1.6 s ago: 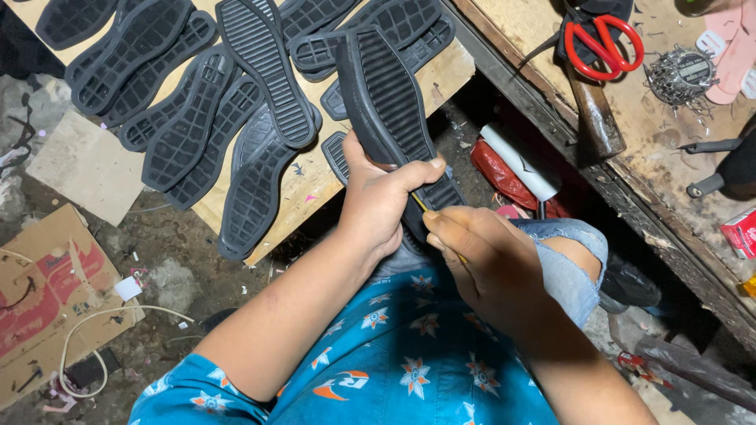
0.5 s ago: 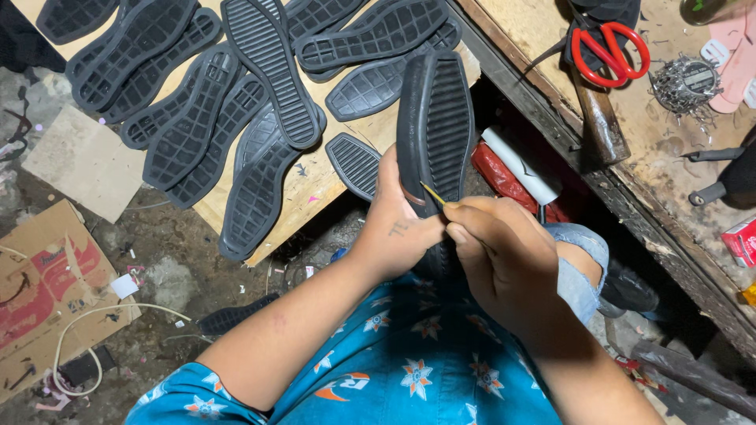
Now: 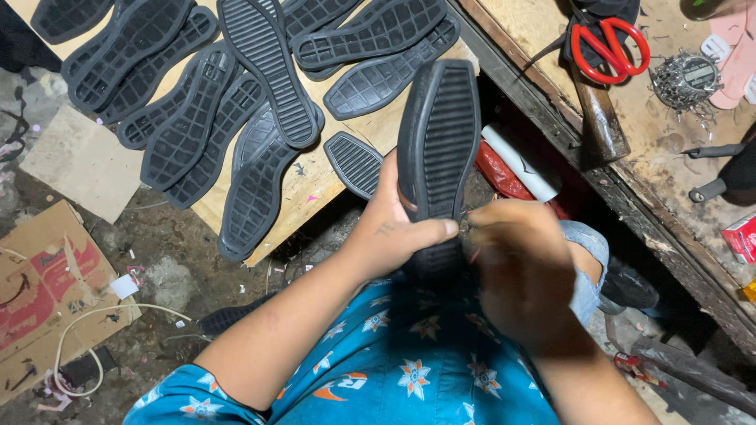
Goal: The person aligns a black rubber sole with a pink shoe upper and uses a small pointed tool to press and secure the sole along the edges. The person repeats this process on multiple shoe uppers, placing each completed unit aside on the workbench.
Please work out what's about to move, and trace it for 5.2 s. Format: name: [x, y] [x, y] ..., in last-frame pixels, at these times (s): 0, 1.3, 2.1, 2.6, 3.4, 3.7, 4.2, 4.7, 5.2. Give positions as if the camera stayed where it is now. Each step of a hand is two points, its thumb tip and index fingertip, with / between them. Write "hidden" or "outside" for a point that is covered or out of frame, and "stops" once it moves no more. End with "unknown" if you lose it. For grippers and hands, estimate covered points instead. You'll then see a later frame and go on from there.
black ribbed rubber sole: [445, 165] [421, 195] [387, 182] [423, 210] [446, 229] [441, 223] [423, 219] [385, 213] [363, 200]
black shoe upper with pink bottom: [410, 165] [432, 138] [412, 187] [433, 161] [465, 191] [450, 183] [431, 171] [406, 188] [390, 191]
thin yellow pointed tool: [469, 227] hidden hidden hidden [496, 212] [504, 211] [485, 210] [424, 207] [401, 217]
left hand: [450, 228]/[422, 143] [446, 186]/[430, 137] [384, 144]/[382, 122] [434, 191]/[426, 152] [466, 227]/[468, 194] [460, 222]/[462, 191] [433, 211]/[429, 172] [380, 191]/[374, 158] [339, 165]/[334, 140]
right hand: [489, 227]/[487, 230] [426, 228]/[473, 162] [398, 231]/[415, 179] [524, 226]/[510, 199] [520, 240]/[515, 223] [520, 238]/[523, 224] [490, 246]/[494, 229] [427, 255]/[428, 228] [401, 259]/[400, 230]

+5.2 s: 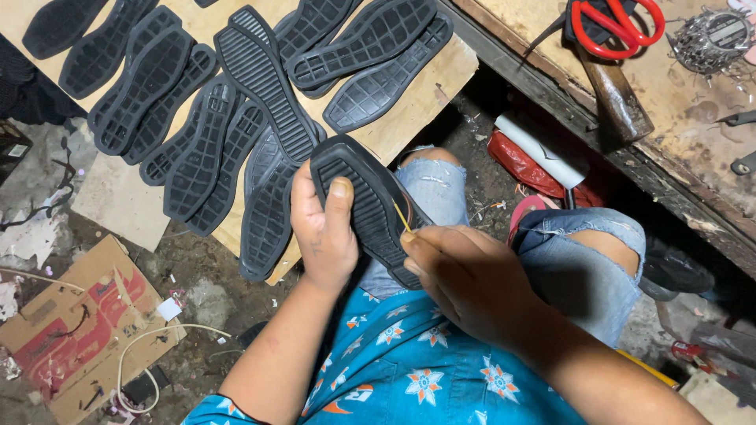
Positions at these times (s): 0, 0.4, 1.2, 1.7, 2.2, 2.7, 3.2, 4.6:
black ribbed rubber sole: [370, 213] [359, 210] [358, 204] [402, 172] [415, 163] [415, 163] [417, 168] [474, 166]
black shoe upper with pink bottom: [396, 201] [392, 198] [389, 199] [386, 202] [397, 202] [395, 196] [396, 199] [444, 163]
thin yellow pointed tool: [406, 227] [402, 227] [404, 237] [436, 217] [419, 206] [416, 209] [416, 228] [460, 208]
left hand: [342, 181]/[335, 156] [329, 178]/[329, 156] [323, 164]/[326, 148] [382, 113]/[353, 129] [403, 115]/[376, 120] [401, 117]/[377, 119] [409, 123]/[376, 132] [478, 186]/[436, 144]
right hand: [412, 269]/[406, 241] [409, 265]/[401, 239] [412, 270]/[410, 249] [451, 233]/[444, 219] [432, 228]/[426, 210] [431, 239]/[426, 220] [424, 243]/[428, 234] [475, 224]/[477, 211]

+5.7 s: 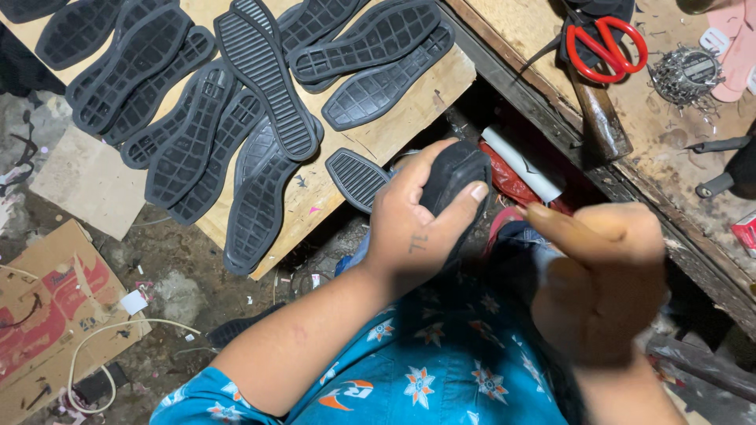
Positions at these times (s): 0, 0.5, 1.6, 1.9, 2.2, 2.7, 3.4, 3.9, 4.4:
black ribbed rubber sole: [472, 201] [479, 195] [481, 200] [461, 206] [404, 195] [413, 175] [418, 169] [393, 173] [432, 174]
black ribbed rubber sole: [360, 182] [360, 182] [360, 182] [360, 182] [360, 182] [360, 182] [360, 182] [375, 188] [456, 175]
black shoe upper with pink bottom: [446, 177] [457, 180] [458, 183] [440, 182] [370, 172] [344, 196] [310, 239] [316, 243] [321, 241]
thin yellow pointed tool: [522, 210] [472, 219] [493, 202] [522, 211] [442, 242] [454, 204] [460, 206] [428, 220] [492, 208]
left hand: [478, 188]/[462, 144] [487, 191]/[477, 154] [486, 200]/[483, 157] [466, 195]/[454, 155] [398, 173]/[381, 135] [312, 160]/[318, 137] [269, 200]/[289, 188] [279, 203]/[292, 184] [288, 202]/[298, 182]
right hand: [547, 242]/[538, 215] [488, 240]/[491, 227] [517, 219]/[520, 210] [543, 224]/[541, 215] [409, 272]/[436, 223] [429, 212]/[428, 190] [435, 212]/[434, 186] [406, 238]/[409, 180] [499, 216]/[446, 219]

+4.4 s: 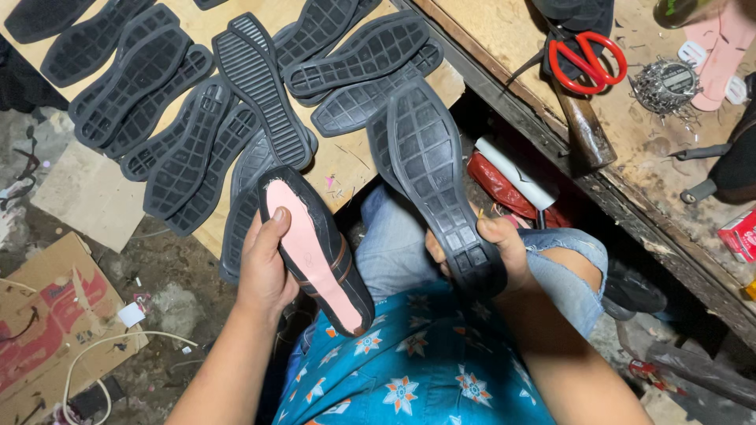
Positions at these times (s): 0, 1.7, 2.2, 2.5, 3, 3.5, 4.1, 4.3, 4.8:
black ribbed rubber sole: [423, 183] [388, 200] [381, 187] [379, 184] [379, 180] [378, 179] [382, 203] [382, 198] [389, 164]
black ribbed rubber sole: [439, 183] [351, 200] [349, 193] [346, 191] [347, 191] [344, 185] [338, 200] stops
black shoe upper with pink bottom: [315, 250] outside hidden hidden hidden hidden hidden hidden hidden
black shoe upper with pink bottom: hidden hidden hidden hidden hidden hidden [297, 218] [312, 234] [336, 234]
thin yellow pointed tool: [482, 216] hidden hidden hidden hidden hidden [425, 222] [411, 232] [430, 178]
left hand: [283, 212]/[293, 192] [434, 230]/[434, 190] [432, 250]/[435, 228] [437, 245]/[439, 225] [450, 239]/[452, 216] [425, 242]/[426, 191] [260, 193]/[255, 172] [281, 209]/[278, 187] [307, 219]/[318, 192]
right hand: [489, 223]/[438, 227] [628, 97]/outside unknown

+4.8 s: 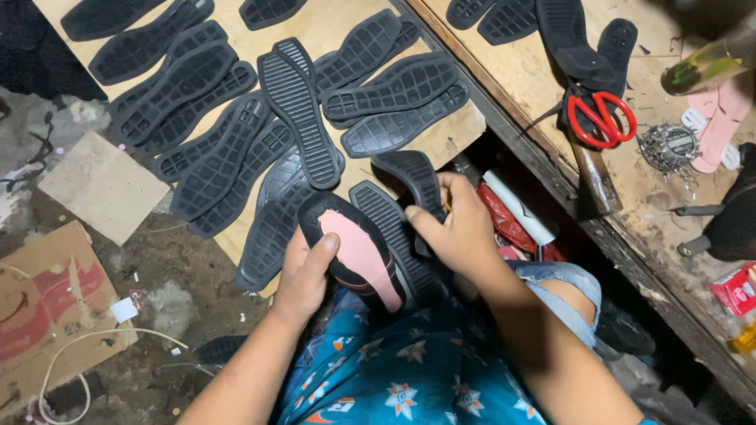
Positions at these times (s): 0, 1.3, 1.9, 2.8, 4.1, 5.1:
black ribbed rubber sole: [422, 195] [425, 126] stops
black ribbed rubber sole: [392, 236] [427, 229] [405, 240] [391, 189] [394, 183] [405, 192]
black shoe upper with pink bottom: [354, 251] [388, 235] [381, 246] [382, 212] [366, 195] [371, 200]
thin yellow pointed tool: [446, 208] hidden [467, 254] hidden hidden hidden
left hand: [329, 235]/[340, 210] [360, 186]/[382, 168] [355, 188]/[395, 179] [361, 168]/[348, 144] [401, 187]/[382, 160] [404, 196]/[381, 164]
right hand: [410, 212]/[436, 178] [463, 241]/[452, 227] [432, 254]/[436, 240] [436, 271]/[460, 218] [417, 294]/[454, 226] [423, 279]/[458, 236]

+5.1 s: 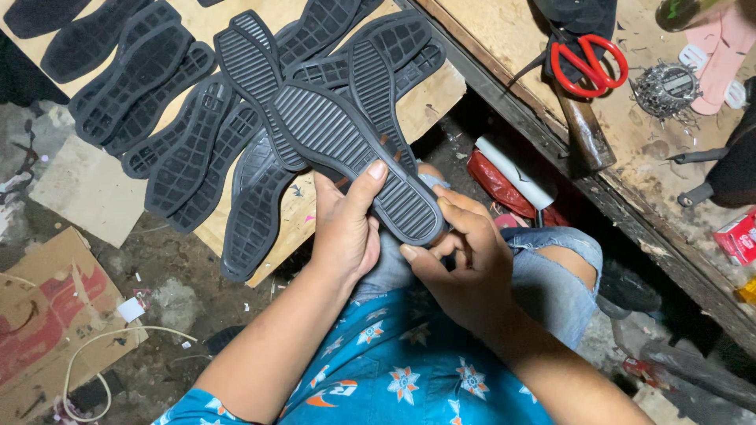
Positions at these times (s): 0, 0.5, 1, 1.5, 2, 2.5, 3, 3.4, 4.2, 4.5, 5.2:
black ribbed rubber sole: [360, 163] [361, 152] [406, 147] [380, 148] [379, 152] [382, 176] [377, 173] [374, 166] [371, 137] [369, 137] [361, 129]
black shoe upper with pink bottom: [345, 177] [393, 159] [376, 164] [357, 165] [359, 173] [368, 204] [364, 202] [359, 196] [348, 150] [346, 151] [340, 151]
thin yellow pointed tool: hidden hidden hidden hidden hidden [458, 227] [438, 232] [438, 228] [465, 231] [468, 233] [441, 246]
left hand: [378, 169]/[353, 138] [404, 203]/[367, 137] [423, 212]/[381, 122] [428, 175]/[385, 148] [423, 191]/[402, 152] [423, 234]/[405, 172] [420, 233]/[398, 170] [415, 219]/[394, 164] [408, 163]/[399, 148] [408, 162]/[397, 146] [404, 160]/[360, 129]
right hand: [409, 255]/[440, 207] [416, 257]/[415, 198] [452, 241]/[420, 209] [424, 249]/[459, 183] [411, 256]/[441, 199] [467, 257]/[467, 241] [447, 263]/[447, 246] [448, 255]/[451, 239] [462, 228]/[458, 228] [464, 234]/[458, 231] [437, 260]/[437, 246]

